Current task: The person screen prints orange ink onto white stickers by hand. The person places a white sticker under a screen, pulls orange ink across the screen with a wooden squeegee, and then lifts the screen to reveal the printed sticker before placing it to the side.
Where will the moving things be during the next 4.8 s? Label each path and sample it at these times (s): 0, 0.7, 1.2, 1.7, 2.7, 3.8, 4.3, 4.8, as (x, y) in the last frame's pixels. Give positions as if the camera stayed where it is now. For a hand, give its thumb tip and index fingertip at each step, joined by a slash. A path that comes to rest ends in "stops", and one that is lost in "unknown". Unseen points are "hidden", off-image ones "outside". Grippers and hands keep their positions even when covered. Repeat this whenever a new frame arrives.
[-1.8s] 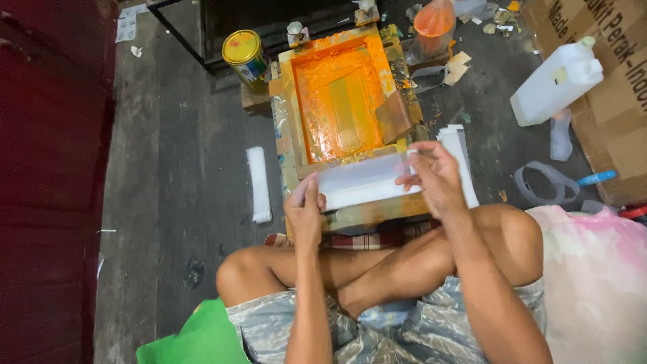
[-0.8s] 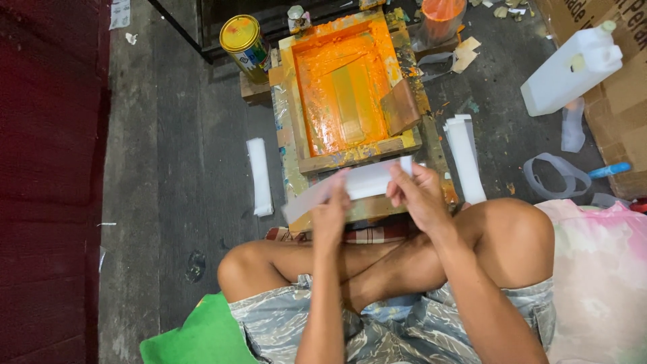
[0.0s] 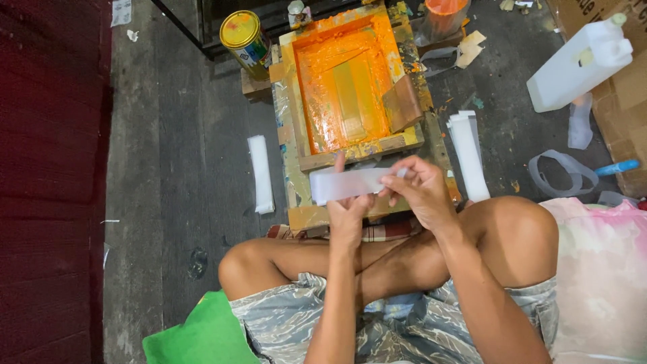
translucent white sticker strip: (352, 183) (366, 172) (365, 179) (368, 206) (368, 207) (383, 177) (393, 169) (392, 159)
left hand: (373, 192)/(337, 156) (313, 178)/(317, 164) (319, 187)/(323, 172) (374, 207)/(372, 202) (372, 206)/(369, 203) (345, 204)/(340, 180) (315, 170)/(306, 153) (309, 161)/(298, 153)
right hand: (385, 179)/(388, 170) (411, 157)/(410, 156) (399, 160)/(399, 166) (375, 190)/(379, 196) (372, 204)/(367, 196) (426, 154)/(420, 125) (446, 159)/(435, 140) (428, 150)/(422, 151)

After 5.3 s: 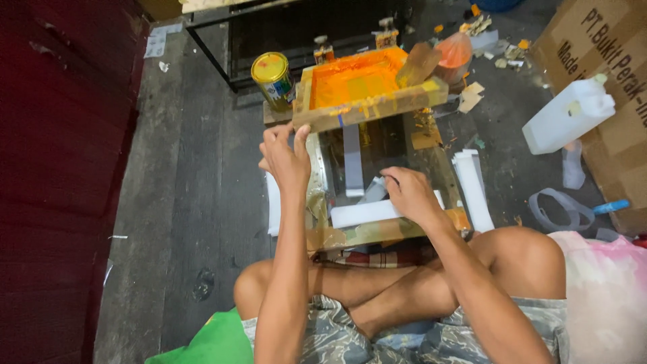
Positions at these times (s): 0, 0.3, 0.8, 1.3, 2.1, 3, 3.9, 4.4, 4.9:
translucent white sticker strip: (353, 160) (353, 158) (370, 153) (370, 151) (368, 152) (371, 157) hidden hidden hidden
wooden printing screen with orange ink: (362, 87) (366, 86) (364, 85) (365, 85) (364, 83) (364, 94) (365, 121) (365, 127) (365, 127)
left hand: (305, 128)/(294, 127) (308, 126)/(297, 125) (306, 124)/(294, 123) (305, 122)/(295, 122) (303, 120)/(292, 121) (310, 141)/(299, 139) (329, 197)/(317, 186) (354, 227)/(351, 202) (348, 222)/(347, 201)
right hand: (390, 177)/(382, 174) (361, 198)/(355, 196) (381, 186)/(378, 185) (381, 187)/(377, 185) (379, 189)/(376, 185) (396, 186)/(393, 186) (412, 191)/(405, 190) (430, 217)/(414, 193) (426, 213)/(414, 192)

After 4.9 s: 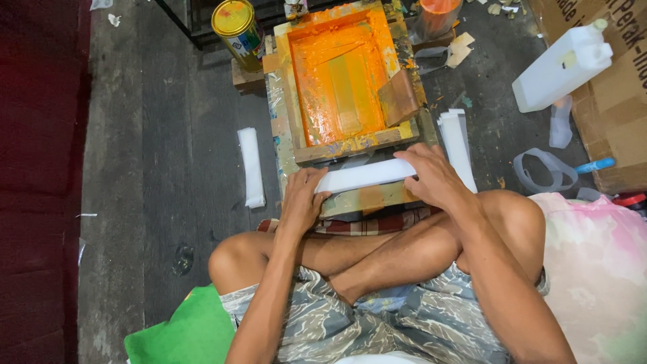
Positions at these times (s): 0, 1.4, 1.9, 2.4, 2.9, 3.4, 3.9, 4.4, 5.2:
left hand: (328, 191)/(326, 168) (324, 193)/(320, 174) (324, 189)/(322, 179) (316, 192)/(322, 175) (317, 186)/(318, 173) (325, 200)/(318, 177) (323, 198)/(319, 175) (324, 197)/(324, 172) (311, 186)/(305, 182)
right hand: (409, 179)/(397, 157) (405, 179)/(394, 154) (404, 178)/(400, 168) (405, 176)/(395, 158) (407, 167)/(399, 157) (404, 181)/(390, 159) (410, 181)/(399, 153) (414, 179)/(399, 154) (426, 165)/(416, 155)

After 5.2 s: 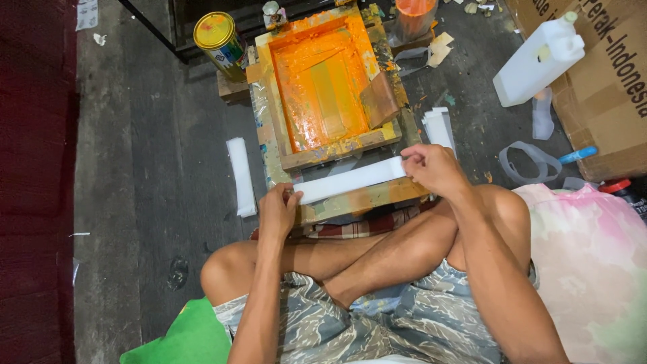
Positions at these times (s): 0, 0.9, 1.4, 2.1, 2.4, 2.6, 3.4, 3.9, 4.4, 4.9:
wooden squeegee: (379, 99) (379, 99) (379, 99) (379, 99) (379, 99) (379, 99) (318, 70) (327, 121) (329, 108) (316, 70)
left hand: (299, 192)/(294, 188) (292, 189)/(294, 190) (306, 200)/(296, 178) (305, 203)/(299, 175) (305, 202)/(298, 179) (303, 174)/(298, 162) (292, 98)/(293, 89) (288, 107)/(293, 94) (317, 129)/(309, 110) (302, 86)/(298, 77)
right hand: (410, 165)/(401, 155) (410, 163)/(403, 156) (403, 173)/(388, 153) (408, 178)/(390, 151) (409, 166)/(395, 150) (404, 139)/(403, 126) (328, 76)/(323, 68) (342, 127)/(333, 118) (347, 118)/(340, 76) (334, 74)/(333, 61)

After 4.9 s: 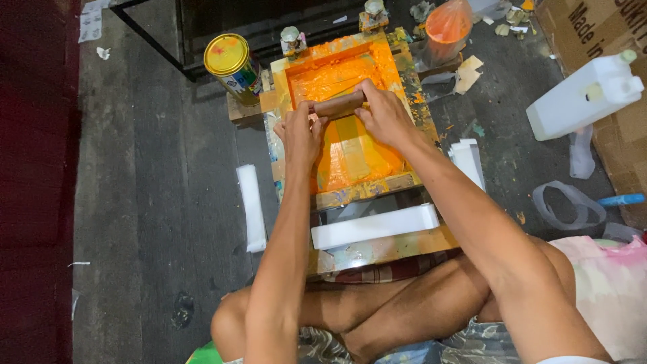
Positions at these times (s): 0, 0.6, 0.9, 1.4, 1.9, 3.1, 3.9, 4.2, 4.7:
wooden squeegee: (339, 104) (355, 170) (349, 151) (343, 111) (358, 170) (355, 159) (346, 131) (342, 110) (356, 170)
left hand: (321, 119)/(318, 109) (331, 183)/(333, 160) (337, 173)/(323, 140) (319, 122)/(323, 113) (336, 184)/(335, 162) (331, 169)/(334, 153) (329, 152)/(317, 121) (319, 121)/(324, 111) (332, 184)/(336, 166)
right hand: (359, 111)/(359, 97) (377, 174)/(374, 162) (372, 159)/(364, 124) (363, 111)/(361, 102) (382, 172)/(379, 164) (378, 156)/(374, 147) (370, 144)/(368, 118) (364, 116)/(361, 102) (383, 171)/(376, 159)

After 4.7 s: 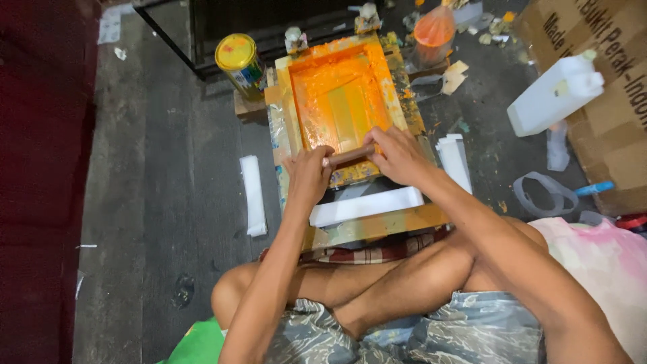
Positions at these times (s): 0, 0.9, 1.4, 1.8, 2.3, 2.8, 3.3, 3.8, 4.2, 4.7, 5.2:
wooden squeegee: (350, 156) (338, 102) (350, 152) (350, 143) (341, 102) (350, 147) (347, 137) (339, 109) (350, 151) (400, 118) (398, 126)
left hand: (328, 170)/(332, 154) (316, 113)/(319, 101) (327, 163)/(331, 153) (332, 164)/(320, 133) (320, 117)/(323, 104) (327, 156)/(333, 147) (330, 158)/(326, 132) (317, 119)/(319, 109) (332, 164)/(330, 153) (338, 153)/(319, 140) (339, 166)/(308, 139)
right hand: (375, 158)/(368, 146) (357, 105)/(354, 92) (375, 153)/(370, 142) (368, 155)/(363, 125) (355, 106)/(356, 91) (374, 150)/(367, 138) (366, 144)/(361, 119) (360, 112)/(356, 100) (372, 153)/(366, 141) (394, 132)/(410, 127) (408, 143)/(421, 142)

